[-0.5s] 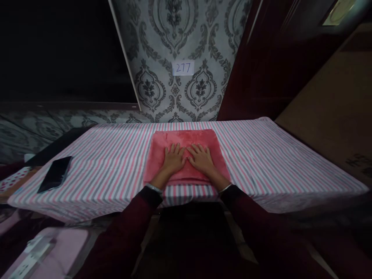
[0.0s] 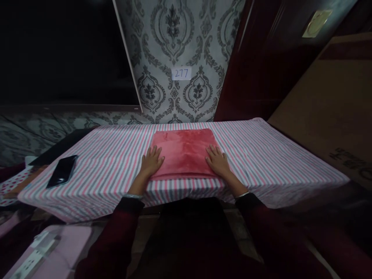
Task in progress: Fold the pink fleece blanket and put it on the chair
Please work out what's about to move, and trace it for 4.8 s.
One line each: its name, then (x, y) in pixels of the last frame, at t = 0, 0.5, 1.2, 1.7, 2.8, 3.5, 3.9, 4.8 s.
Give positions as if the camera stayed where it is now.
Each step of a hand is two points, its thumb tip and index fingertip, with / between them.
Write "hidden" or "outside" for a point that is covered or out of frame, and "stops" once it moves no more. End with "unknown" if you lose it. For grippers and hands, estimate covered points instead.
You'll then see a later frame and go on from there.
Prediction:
pink fleece blanket: (184, 152) (184, 152) (184, 152) (184, 152) (192, 129) (188, 151) (188, 154) (188, 154)
left hand: (163, 156)/(161, 148) (181, 160)/(180, 152) (184, 166)/(180, 155) (161, 176)/(157, 163) (139, 116)/(140, 106) (158, 125)/(157, 122) (184, 137)/(181, 130) (184, 141)/(180, 135)
right hand: (206, 156)/(206, 149) (193, 161)/(192, 151) (192, 165)/(192, 155) (209, 175)/(210, 161) (241, 113)/(239, 101) (218, 122)/(217, 119) (193, 134)/(192, 129) (192, 140)/(192, 135)

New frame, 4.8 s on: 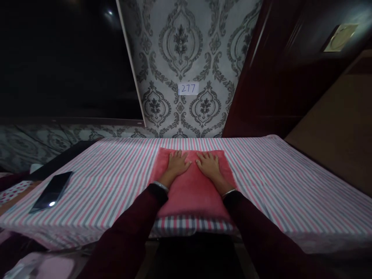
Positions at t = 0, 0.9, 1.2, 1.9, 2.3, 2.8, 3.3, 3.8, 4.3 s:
left hand: (189, 161)/(185, 152) (175, 158)/(172, 152) (191, 177)/(188, 165) (192, 181)/(189, 168) (170, 184)/(168, 171) (167, 185)/(167, 175) (194, 200)/(192, 183) (185, 200)/(183, 183) (155, 198)/(154, 183)
right hand: (198, 160)/(198, 153) (206, 159)/(207, 153) (199, 177)/(198, 166) (199, 181)/(198, 170) (215, 185)/(213, 174) (221, 188)/(219, 176) (202, 200)/(200, 185) (208, 200)/(208, 186) (233, 207)/(232, 190)

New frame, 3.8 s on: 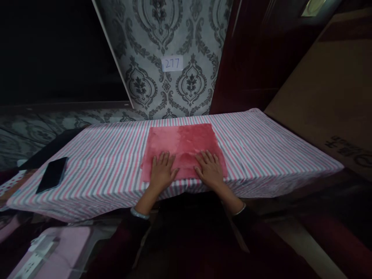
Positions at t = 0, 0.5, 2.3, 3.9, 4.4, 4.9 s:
pink fleece blanket: (183, 150) (183, 150) (183, 151) (180, 124) (181, 146) (183, 146)
left hand: (176, 168)/(173, 156) (150, 170)/(148, 159) (145, 155)/(149, 156) (138, 112)/(139, 117) (153, 137)/(150, 141) unknown
right hand: (196, 166)/(195, 155) (215, 168)/(215, 156) (220, 154)/(217, 147) (224, 111)/(224, 112) (210, 132)/(209, 137) (209, 138)/(209, 140)

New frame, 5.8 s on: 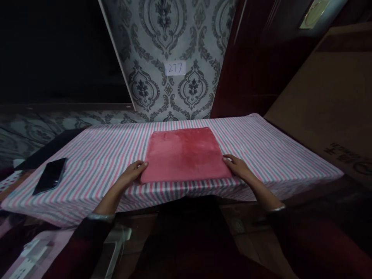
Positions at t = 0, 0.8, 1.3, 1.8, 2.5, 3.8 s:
left hand: (149, 160)/(145, 165) (154, 139)/(152, 137) (156, 131)/(155, 126) (153, 135)/(147, 132) (164, 138)/(162, 130) (165, 136)/(159, 129)
right hand: (222, 157)/(221, 155) (213, 143)/(211, 139) (206, 132)/(206, 124) (209, 134)/(211, 129) (200, 137)/(202, 128) (189, 135)/(189, 130)

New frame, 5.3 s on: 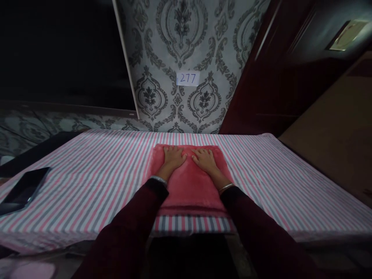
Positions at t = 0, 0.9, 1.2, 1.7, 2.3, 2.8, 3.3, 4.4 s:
left hand: (185, 154)/(182, 149) (180, 179)/(178, 164) (180, 179)/(178, 164) (185, 180)/(180, 164) (191, 192)/(187, 173) (166, 196)/(164, 179) (164, 207)/(162, 184) (192, 193)/(192, 177)
right hand: (193, 156)/(192, 151) (197, 181)/(197, 167) (198, 181)/(197, 167) (197, 184)/(198, 168) (195, 191)/(196, 175) (218, 202)/(218, 185) (222, 210)/(224, 189) (197, 191)/(195, 177)

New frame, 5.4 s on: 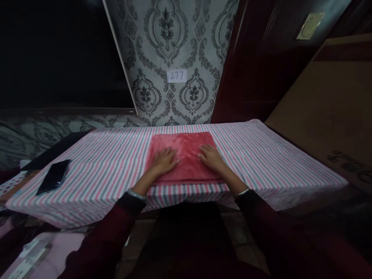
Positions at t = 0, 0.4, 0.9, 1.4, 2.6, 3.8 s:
left hand: (179, 161)/(177, 150) (184, 152)/(184, 144) (185, 153)/(183, 146) (181, 153)/(180, 145) (180, 143)/(180, 139) (161, 158)/(159, 150)
right hand: (198, 155)/(197, 148) (189, 152)/(188, 145) (189, 153)/(188, 146) (190, 153)/(189, 145) (189, 143)/(187, 138) (204, 160)/(203, 152)

